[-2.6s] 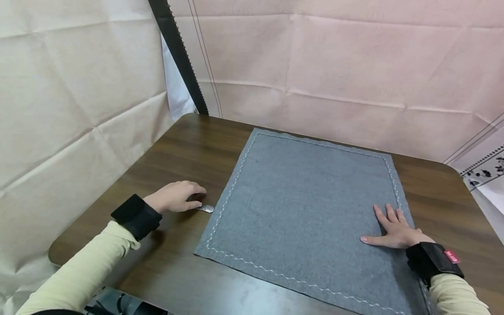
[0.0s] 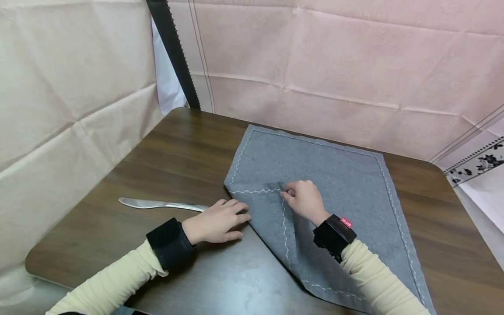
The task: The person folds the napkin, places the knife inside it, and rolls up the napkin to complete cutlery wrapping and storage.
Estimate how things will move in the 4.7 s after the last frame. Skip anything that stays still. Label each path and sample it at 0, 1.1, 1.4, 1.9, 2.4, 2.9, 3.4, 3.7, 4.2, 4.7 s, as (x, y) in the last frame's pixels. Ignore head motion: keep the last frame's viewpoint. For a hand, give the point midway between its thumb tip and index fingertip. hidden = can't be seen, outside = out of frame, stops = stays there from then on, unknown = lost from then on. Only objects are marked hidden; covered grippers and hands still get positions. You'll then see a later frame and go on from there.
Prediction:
gray stitched cloth napkin: (324, 201) (318, 215) (319, 215) (319, 205) (325, 197) (328, 197) (331, 196) (333, 196) (336, 193) (346, 189)
left hand: (245, 227) (261, 226) (269, 221) (283, 213) (289, 216) (294, 217) (298, 216) unknown
right hand: (283, 197) (313, 197) (319, 195) (335, 188) (343, 183) (355, 179) (361, 176) (365, 174) (373, 170) (387, 159)

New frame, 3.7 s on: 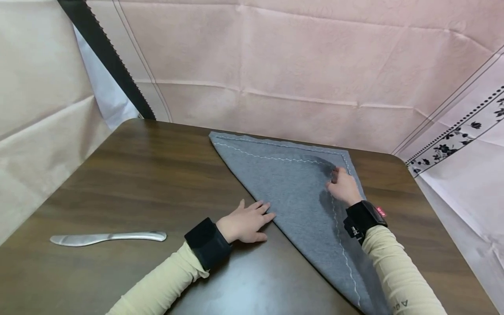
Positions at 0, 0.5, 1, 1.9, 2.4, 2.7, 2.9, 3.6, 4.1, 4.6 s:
gray stitched cloth napkin: (306, 197) (309, 192) (319, 187) (311, 186) (308, 187) (303, 189) (303, 189) (292, 189) (287, 191) (277, 193)
right hand: (331, 175) (339, 170) (351, 158) (319, 187) (317, 192) (314, 195) unknown

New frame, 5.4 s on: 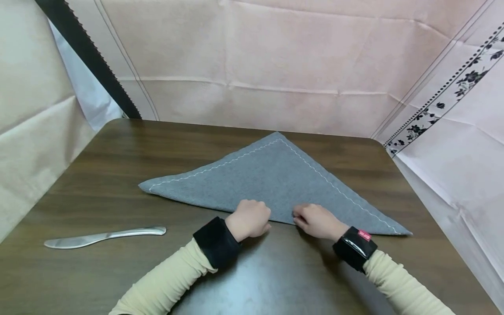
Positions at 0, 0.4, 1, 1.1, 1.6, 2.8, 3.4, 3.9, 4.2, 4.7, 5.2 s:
left hand: (264, 227) (250, 211) (188, 202) (182, 201) (174, 196) (155, 192) (157, 194) (195, 210) (200, 214) (198, 220) (197, 221)
right hand: (294, 221) (331, 225) (359, 230) (359, 230) (368, 221) (373, 210) (355, 194) (332, 205) (326, 228) (325, 229) (376, 229)

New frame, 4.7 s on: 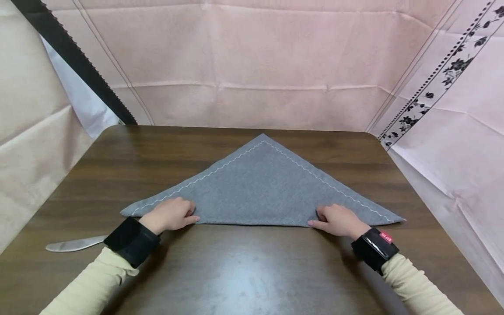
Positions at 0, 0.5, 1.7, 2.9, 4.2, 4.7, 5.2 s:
silver table knife: (102, 239) (102, 239) (102, 239) (104, 239) (105, 246) (121, 242) (139, 229)
left hand: (191, 220) (190, 220) (156, 215) (100, 236) (103, 249) (126, 249) (144, 236)
right hand: (317, 223) (368, 221) (369, 225) (365, 226) stops

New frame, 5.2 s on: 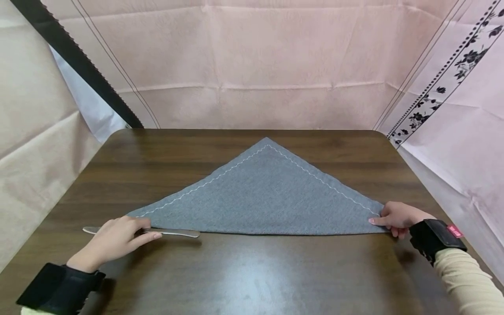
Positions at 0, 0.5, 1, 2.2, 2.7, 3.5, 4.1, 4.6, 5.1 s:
silver table knife: (143, 231) (169, 219) (198, 210) (255, 207) (268, 208) (266, 221) (265, 221) (263, 222) (253, 225)
left hand: (149, 238) (177, 224) (203, 214) (256, 211) (269, 210) (265, 219) (257, 222) (256, 223) (221, 218)

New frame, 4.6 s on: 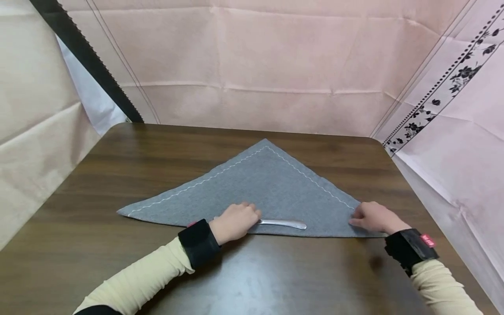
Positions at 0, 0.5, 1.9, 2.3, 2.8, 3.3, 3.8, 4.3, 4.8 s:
silver table knife: (258, 221) (248, 223) (254, 223) stops
left hand: (251, 221) (217, 215) (134, 201) (175, 186) (199, 189) (205, 196) (204, 194) (214, 209) (218, 224)

